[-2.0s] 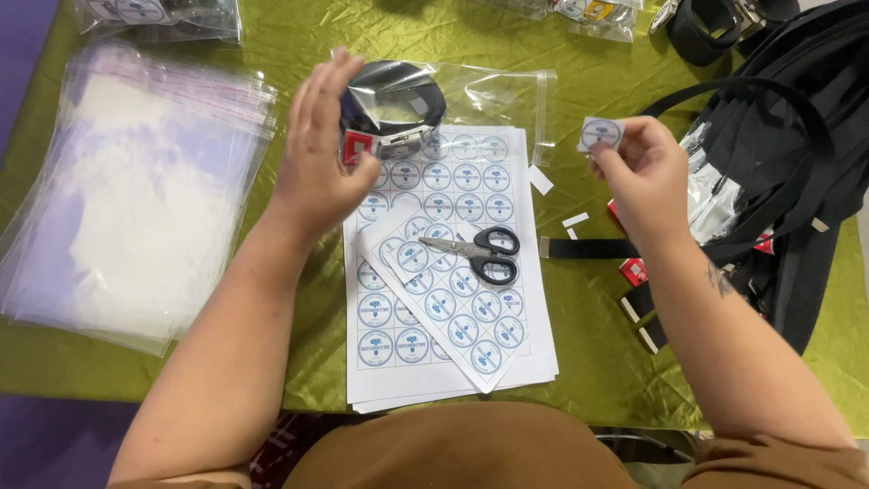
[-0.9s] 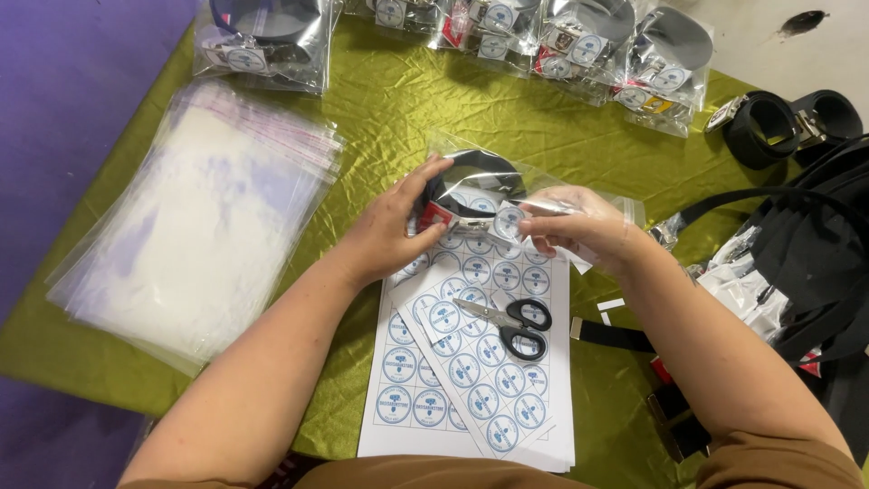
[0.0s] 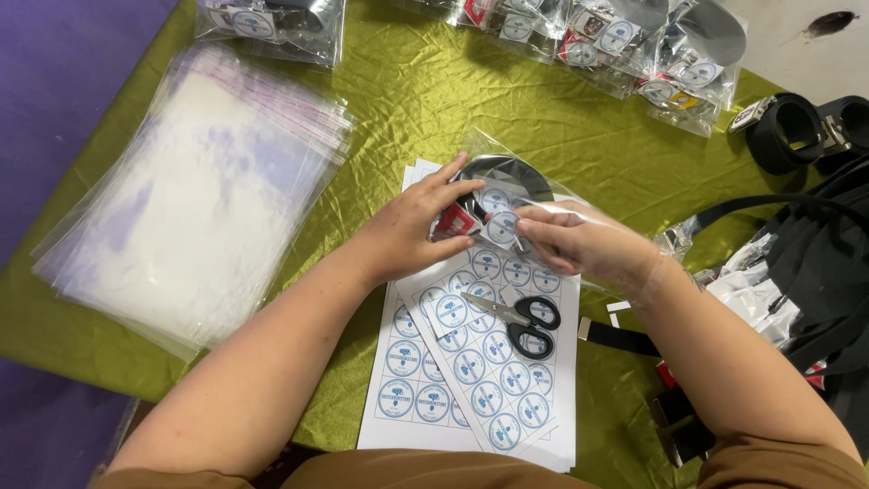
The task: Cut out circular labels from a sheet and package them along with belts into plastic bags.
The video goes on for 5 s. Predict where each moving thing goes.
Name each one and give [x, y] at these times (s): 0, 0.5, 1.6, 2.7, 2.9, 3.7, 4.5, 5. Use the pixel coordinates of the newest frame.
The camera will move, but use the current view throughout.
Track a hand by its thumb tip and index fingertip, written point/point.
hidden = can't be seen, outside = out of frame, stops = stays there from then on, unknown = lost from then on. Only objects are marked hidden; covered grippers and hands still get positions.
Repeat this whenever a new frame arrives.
clear plastic bag: [554, 221] [555, 221] [561, 234] [550, 240] [550, 240] [545, 235] [546, 236] [539, 238]
cut-out blue logo label: [504, 228] [518, 239] [495, 228] [484, 228] [481, 230] [476, 230] [470, 232] [466, 229]
right hand: [518, 225]/[492, 224] [532, 232]/[526, 225] [519, 230]/[516, 224] [523, 251]/[504, 219] [520, 257]/[498, 221] [517, 254]/[492, 225] [520, 266]/[495, 235] [513, 266]/[474, 234]

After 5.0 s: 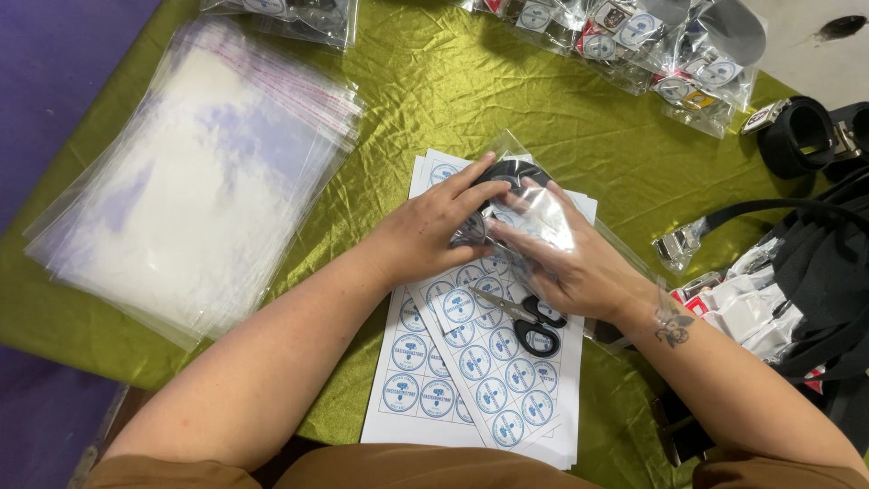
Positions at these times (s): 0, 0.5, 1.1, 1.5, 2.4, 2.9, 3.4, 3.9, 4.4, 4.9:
coiled black belt with red tag: [512, 202] [510, 195] [498, 230] [504, 232] [524, 215] [523, 217] [513, 221] [508, 224] [509, 234] [508, 232]
clear plastic bag: [553, 234] [558, 212] [547, 201] [553, 190] [571, 169] [569, 179] [560, 175] [559, 168] [558, 175] [549, 177]
left hand: [487, 255]/[510, 186] [485, 243]/[497, 178] [486, 188]/[471, 159] [466, 154]/[475, 151] [466, 157]/[461, 152] [494, 171]/[489, 169] [480, 163]/[472, 147] [458, 146]/[456, 144] [459, 149]/[445, 137] [466, 149]/[481, 133]
right hand: [525, 261]/[487, 227] [579, 246]/[551, 217] [612, 220]/[601, 208] [589, 208]/[580, 207] [619, 211]/[621, 201] [588, 216]/[599, 210] [608, 209]/[612, 206] [612, 211]/[631, 200] [612, 213]/[632, 206] [597, 221]/[608, 194]

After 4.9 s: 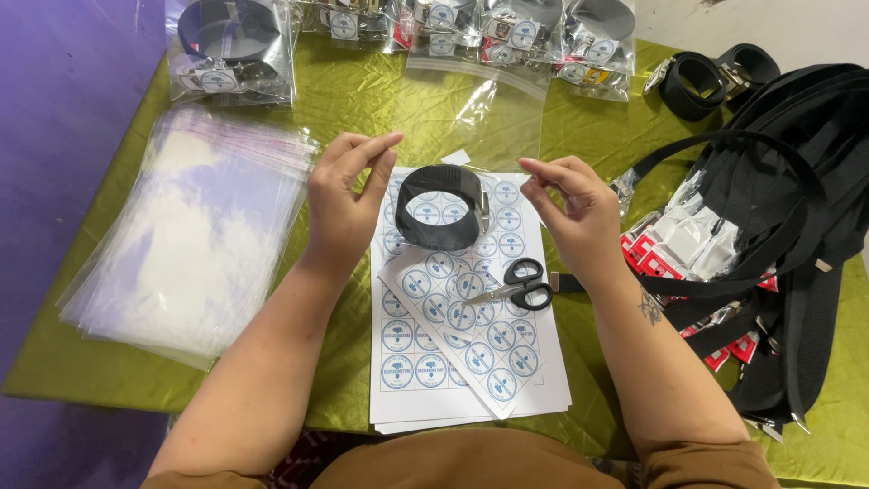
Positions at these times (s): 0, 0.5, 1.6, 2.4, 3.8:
coiled black belt with red tag: [440, 208] [439, 208] [454, 198] [448, 145] [347, 73]
clear plastic bag: [463, 156] [455, 204] [448, 191] [450, 145] [349, 76]
cut-out blue logo label: hidden hidden [443, 251] [430, 188] [333, 96]
left hand: [392, 152]/[400, 136] [385, 152]/[393, 158] [410, 166]/[441, 168] [382, 139]/[382, 135] [432, 180]/[423, 159]
right hand: [523, 186]/[524, 162] [524, 187]/[521, 191] [491, 202]/[497, 184] [480, 157]/[479, 157] [502, 166]/[483, 159]

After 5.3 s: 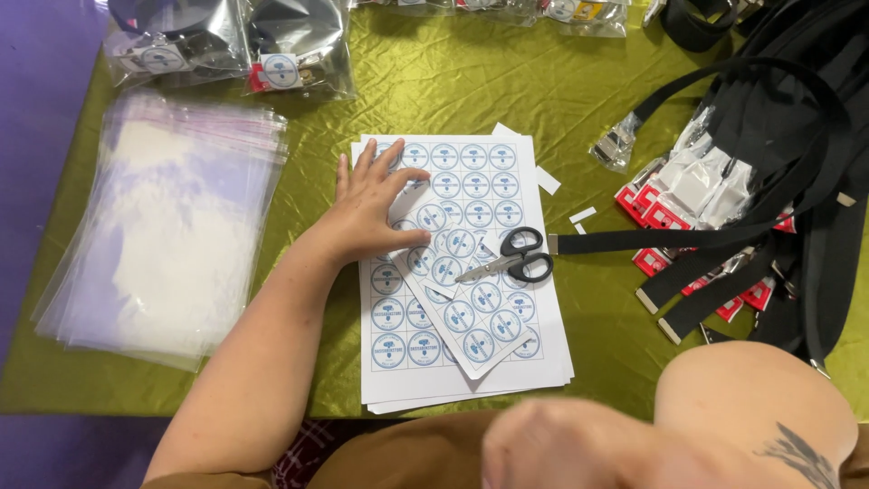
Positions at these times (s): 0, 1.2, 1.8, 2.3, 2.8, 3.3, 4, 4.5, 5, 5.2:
black belt with silver buckle: [830, 105] [601, 154] [598, 148] [604, 142] [612, 139] [563, 141] [538, 166] [544, 217] [545, 318] [514, 287]
left hand: [427, 240]/[431, 187] [437, 199]/[442, 197] [427, 196]/[430, 193] [416, 213]/[420, 214] [385, 193]/[404, 202] [426, 215]/[419, 220] [395, 217]/[391, 227] [389, 241]/[384, 243] [427, 242]/[411, 248] [430, 240]/[425, 236]
right hand: [592, 350]/[534, 361] [462, 231]/[466, 198] [497, 188]/[470, 191] [451, 222]/[447, 205] [499, 198]/[494, 194] [480, 210]/[476, 207] [581, 166]/[578, 157] [685, 144]/[684, 134] [573, 200]/[575, 196] [581, 194]/[577, 153]

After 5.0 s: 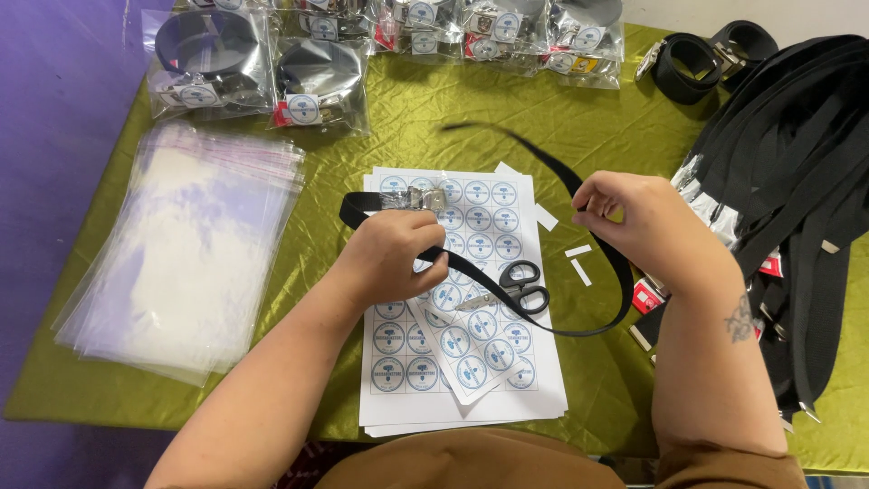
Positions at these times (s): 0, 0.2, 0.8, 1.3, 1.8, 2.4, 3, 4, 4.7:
black belt with silver buckle: [550, 327] [520, 301] [514, 297] [477, 253] [482, 212] [462, 220] [470, 221] [480, 218] [465, 214]
left hand: [442, 252]/[427, 257] [444, 251]/[440, 247] [455, 261]/[455, 253] [446, 251]/[448, 242] [439, 239]/[438, 235] [456, 263]/[457, 254] [453, 261]/[456, 258] [434, 252]/[434, 248] [446, 254]/[445, 242]
right hand: [578, 218]/[579, 215] [585, 216]/[581, 178] [474, 233]/[479, 225] [515, 245]/[510, 249] [510, 222]/[504, 218] [485, 272]/[475, 263] [486, 279]/[481, 252] [508, 255]/[505, 248] [485, 249]/[474, 243]

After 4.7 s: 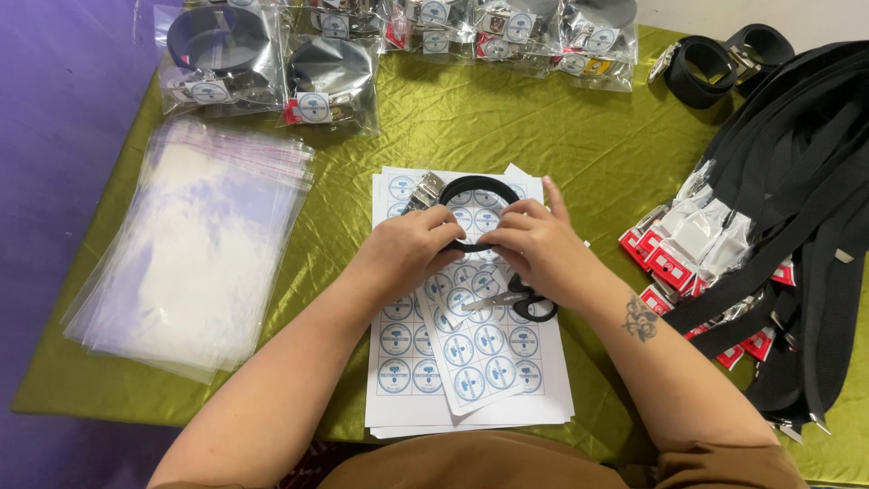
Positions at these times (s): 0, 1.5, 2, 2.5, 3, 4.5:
black belt with silver buckle: [475, 212] [480, 196] [471, 202] [426, 162] [477, 198] [488, 192]
partly cut label sheet: [466, 327] [466, 327] [466, 327] [456, 320] [468, 345] [468, 345]
left hand: [455, 252]/[455, 239] [436, 221]/[442, 200] [434, 227]/[438, 215] [411, 191]/[412, 188] [438, 231]/[450, 214] [260, 175]/[269, 164]
right hand: [494, 247]/[483, 241] [486, 237]/[482, 230] [507, 241]/[485, 224] [467, 301]/[452, 254] [482, 243]/[472, 230] [502, 221]/[508, 198]

